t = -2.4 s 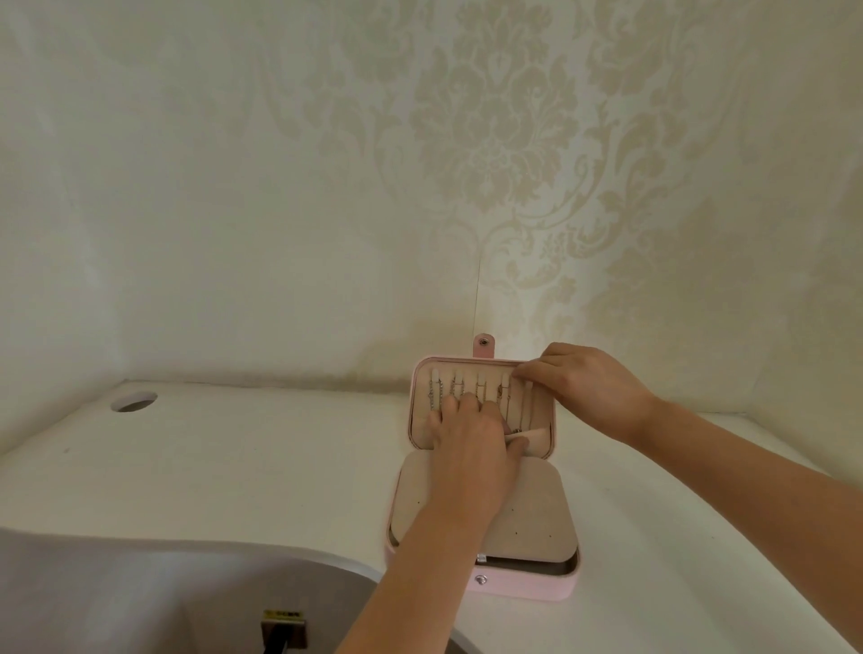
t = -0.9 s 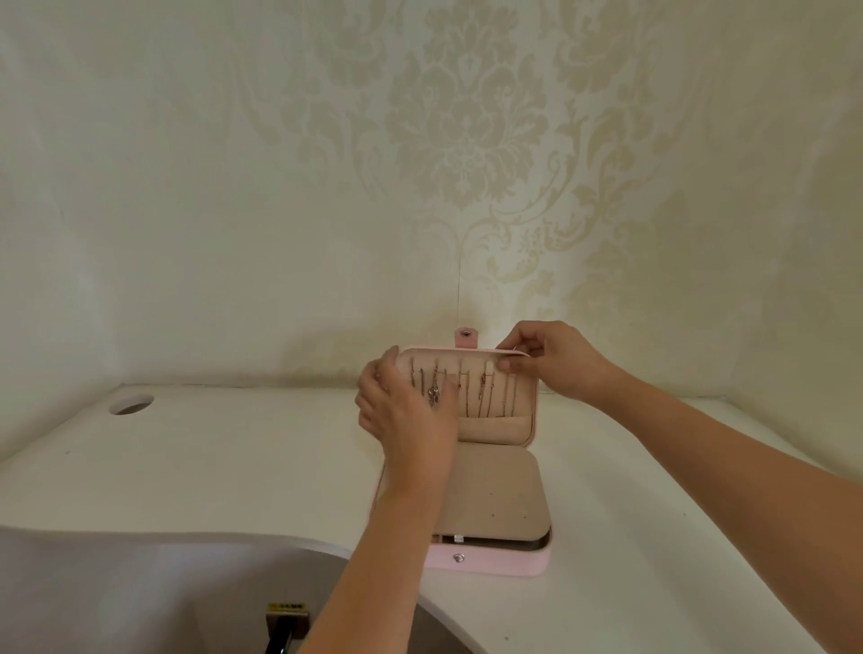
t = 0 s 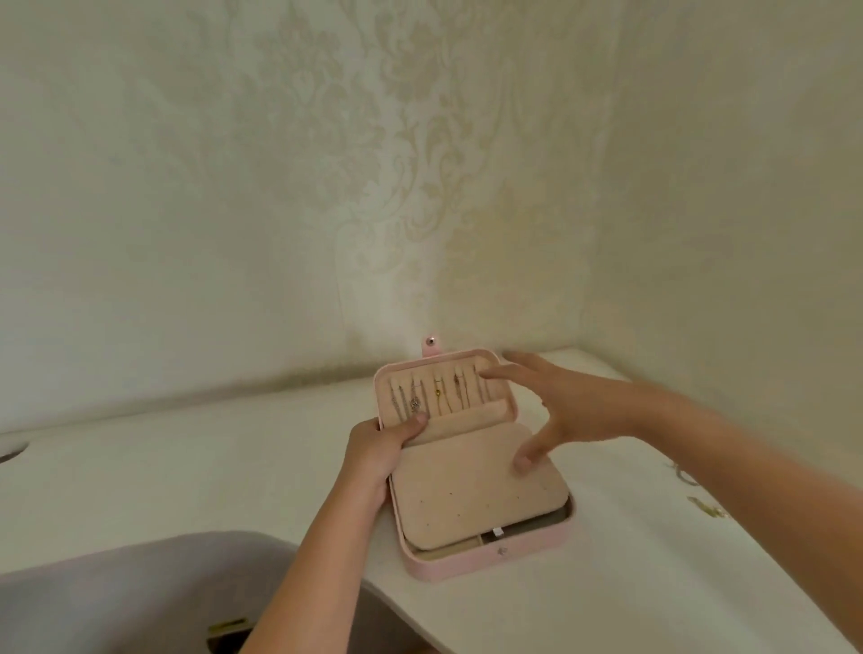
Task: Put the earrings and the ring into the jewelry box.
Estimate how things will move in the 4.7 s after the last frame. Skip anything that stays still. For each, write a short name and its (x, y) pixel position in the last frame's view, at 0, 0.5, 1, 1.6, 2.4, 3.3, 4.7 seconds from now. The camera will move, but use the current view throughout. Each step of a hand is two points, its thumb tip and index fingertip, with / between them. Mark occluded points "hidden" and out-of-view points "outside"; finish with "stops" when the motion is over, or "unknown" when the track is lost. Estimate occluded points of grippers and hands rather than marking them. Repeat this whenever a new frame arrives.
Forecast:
pink jewelry box: (468, 465) (486, 466) (484, 463) (503, 491) (520, 490) stops
rose gold beaded bracelet: hidden (692, 422) (692, 422) (692, 422) hidden (559, 407) (566, 451)
silver chain bracelet: hidden (715, 434) (715, 434) (715, 434) hidden hidden (714, 459)
left hand: (427, 417)/(422, 420) (428, 407)/(429, 409) (394, 371)/(432, 393) (440, 412)/(440, 405) (503, 392)/(493, 379) (531, 419)/(531, 423) (557, 442)/(562, 453)
right hand: (512, 470)/(476, 371) (561, 512)/(521, 446) (522, 372)/(526, 379) (633, 378)/(628, 381) (684, 422)/(681, 426) (555, 404)/(549, 394) (677, 459)/(673, 451)

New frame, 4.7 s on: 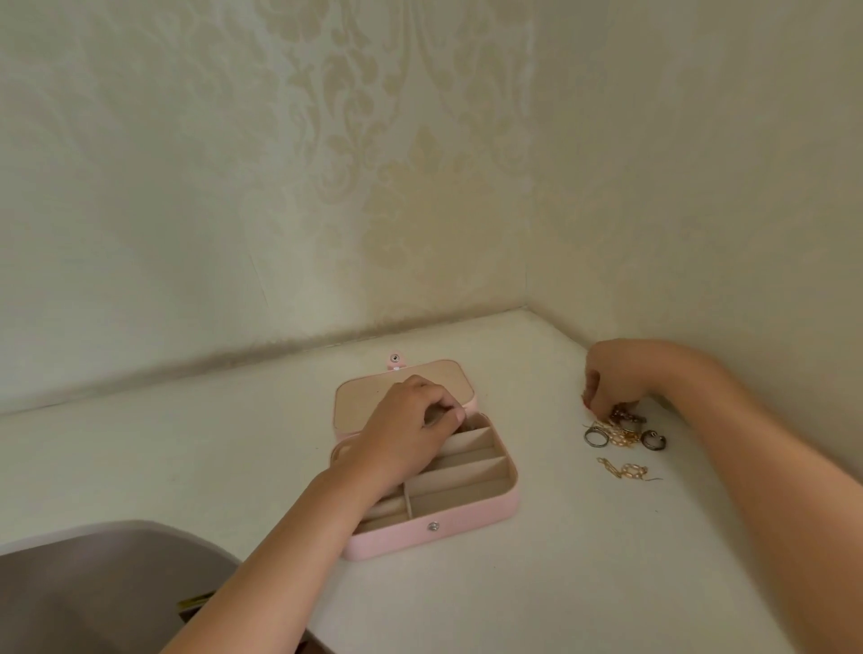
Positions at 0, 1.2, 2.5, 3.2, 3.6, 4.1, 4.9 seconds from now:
silver chain bracelet: (624, 417) (455, 399) (441, 463) stops
red cord bracelet with gold charms: hidden hidden (581, 416) (568, 406) (493, 385) (461, 470) (469, 496)
left hand: (463, 409)/(469, 420) (432, 398)/(440, 404) (433, 452)/(436, 441) (445, 476)/(429, 478) (504, 411)/(500, 396) (437, 482)/(423, 492) (446, 428)/(442, 423)
right hand: (598, 418)/(597, 410) (460, 386)/(460, 396) (543, 392)/(543, 382) (554, 398)/(563, 401) (505, 383)/(498, 354) (478, 466)/(473, 456) (618, 491)/(634, 477)

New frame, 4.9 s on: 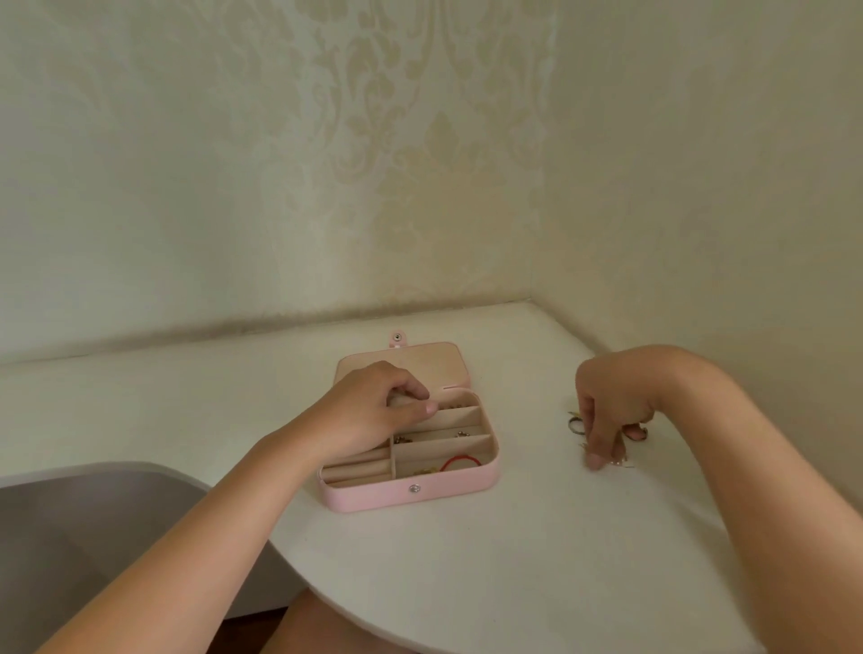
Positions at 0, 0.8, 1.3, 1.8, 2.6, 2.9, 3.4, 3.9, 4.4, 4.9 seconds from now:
pink jewelry box: (409, 432) (409, 432) (409, 432) (409, 432) (409, 432) (428, 443) (433, 437) (421, 421) (407, 413) (400, 422)
flower tassel earring: (616, 460) (540, 424) (481, 358) (459, 358) (415, 322) (417, 333) (402, 330) (386, 326) (365, 322) (365, 340)
left hand: (437, 401)/(434, 398) (438, 397)/(441, 388) (472, 360)/(484, 368) (444, 349)/(448, 344) (390, 299)/(397, 292) (344, 344)/(354, 339) (335, 356)/(345, 341) (336, 332)/(342, 347) (354, 327)/(365, 329) (351, 328)/(362, 328)
right hand: (594, 473)/(611, 461) (540, 410)/(543, 411) (482, 349)/(488, 333) (469, 365)/(460, 356) (407, 306)/(408, 304) (412, 319)/(410, 318) (395, 345)/(393, 344) (387, 303)/(382, 305) (364, 308)/(359, 304) (361, 317)/(356, 313)

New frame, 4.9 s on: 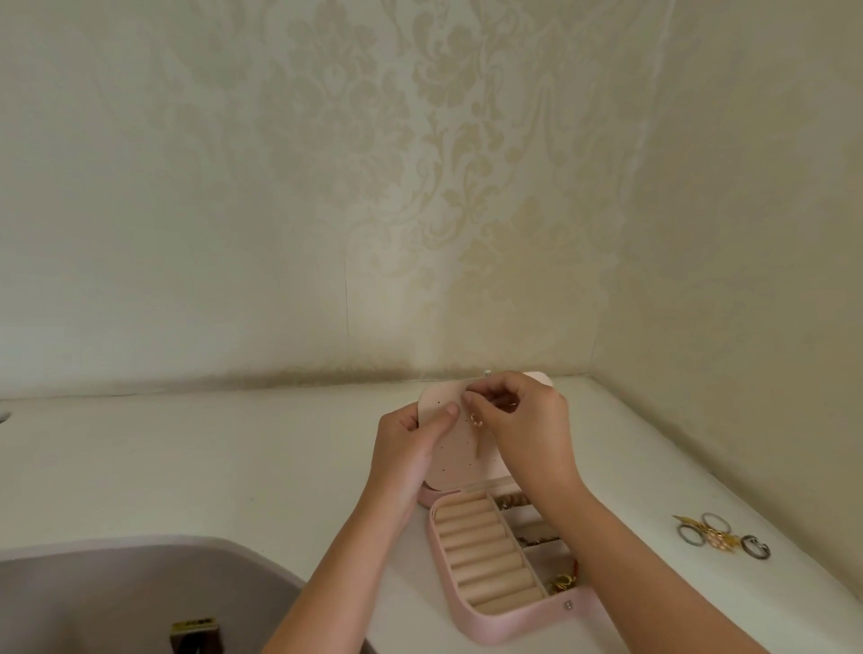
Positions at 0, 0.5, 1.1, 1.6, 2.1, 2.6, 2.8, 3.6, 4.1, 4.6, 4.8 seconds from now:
pink jewelry box: (504, 515) (503, 513) (515, 507) (537, 499) (532, 496) (533, 499) stops
flower tassel earring: (476, 422) (475, 430) (496, 427) stops
flower tassel earring: (721, 541) (721, 541) (721, 541) (719, 541) (670, 446) (578, 371) (562, 380) (535, 390) (532, 397) (529, 417) (524, 420)
left hand: (456, 406)/(470, 408) (476, 398)/(476, 413) (491, 399)/(481, 403) (508, 405)/(495, 409) (518, 406)/(502, 397) (519, 414)/(507, 399) (513, 385)/(502, 386) (517, 396)/(530, 390) (517, 396)/(524, 393) (516, 396)/(528, 389) (519, 398)/(534, 388)
right hand: (470, 397)/(466, 392) (476, 406)/(463, 401) (672, 500)/(671, 491) (715, 547)/(716, 545) (671, 449)/(687, 455) (575, 375)/(573, 373) (559, 383)/(559, 383) (543, 390)/(540, 379) (538, 389)/(529, 382) (527, 402)/(527, 397) (522, 407)/(525, 406)

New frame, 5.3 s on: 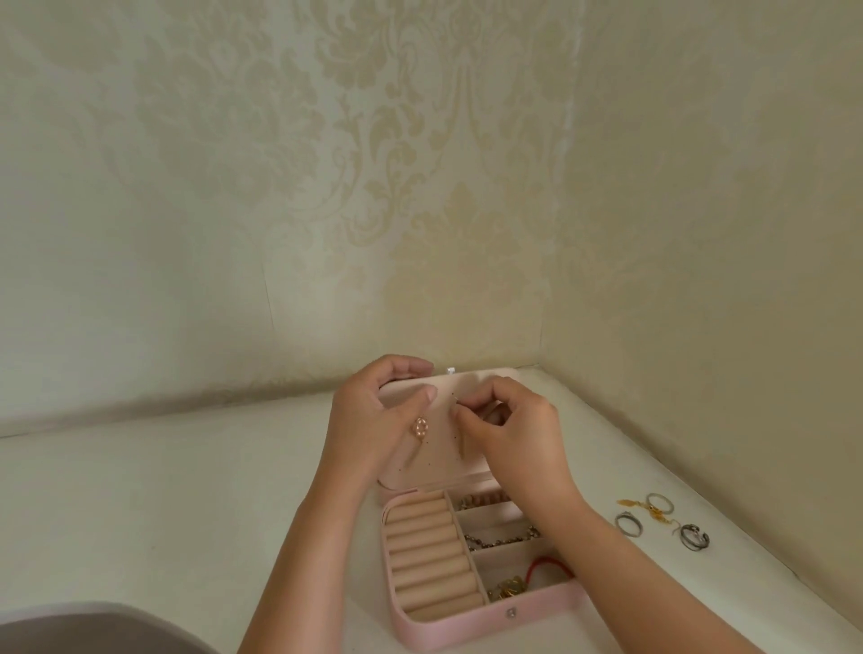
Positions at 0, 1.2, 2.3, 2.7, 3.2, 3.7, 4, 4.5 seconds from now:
gold leaf earring: (647, 508) (647, 508) (647, 508) (647, 508) (637, 504) (560, 461) stops
left hand: (431, 391)/(434, 368) (470, 384)/(443, 412) (470, 396)/(435, 408) (461, 399)/(422, 403) (472, 411)/(433, 408) (466, 406)/(434, 404) (463, 404)/(428, 404) (462, 435)/(448, 421)
right hand: (459, 410)/(462, 416) (459, 397)/(463, 413) (452, 413)/(461, 419) (646, 495)/(637, 473) (606, 501)/(623, 488) (570, 456)/(573, 447) (580, 497)/(568, 477) (574, 483)/(576, 480)

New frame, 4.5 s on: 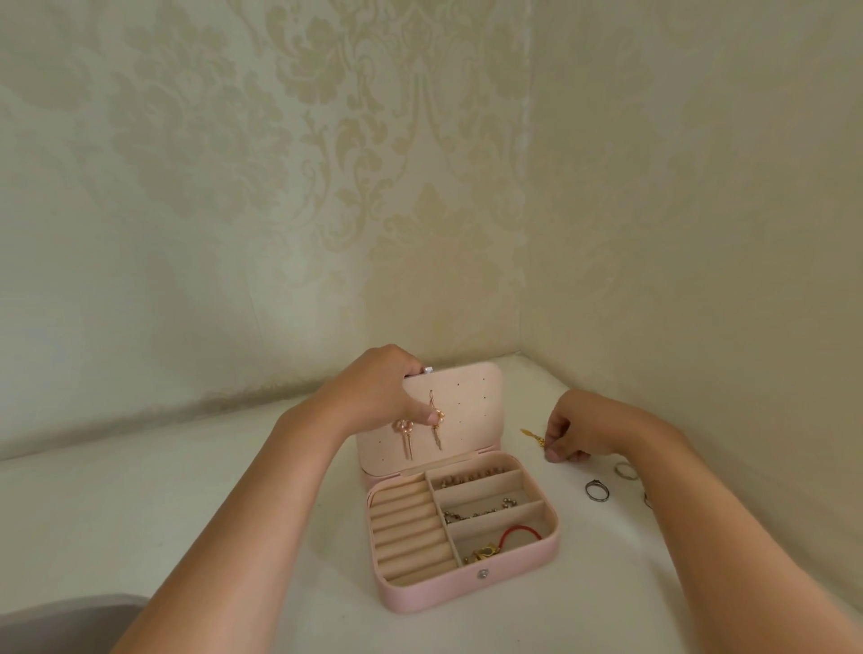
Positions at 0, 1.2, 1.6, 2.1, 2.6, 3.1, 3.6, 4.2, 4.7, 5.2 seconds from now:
gold leaf earring: (537, 438) (522, 417) (521, 410) (508, 392) (504, 371) hidden hidden (470, 411) (462, 416) (464, 417)
left hand: (437, 421)/(423, 409) (447, 380)/(428, 381) (442, 381)/(429, 381) (438, 380)/(439, 377) (437, 378)/(440, 377) (439, 374)/(446, 367) (443, 382)/(444, 377) (432, 386)/(444, 381) (436, 385)/(448, 383) (437, 385)/(451, 385)
right hand: (550, 459)/(551, 456) (534, 409)/(537, 408) (530, 400)/(531, 402) (514, 394)/(502, 383) (501, 363)/(504, 358) (467, 392)/(463, 388) (476, 397)/(459, 387) (474, 385)/(470, 383) (467, 382)/(463, 379) (467, 385)/(464, 386)

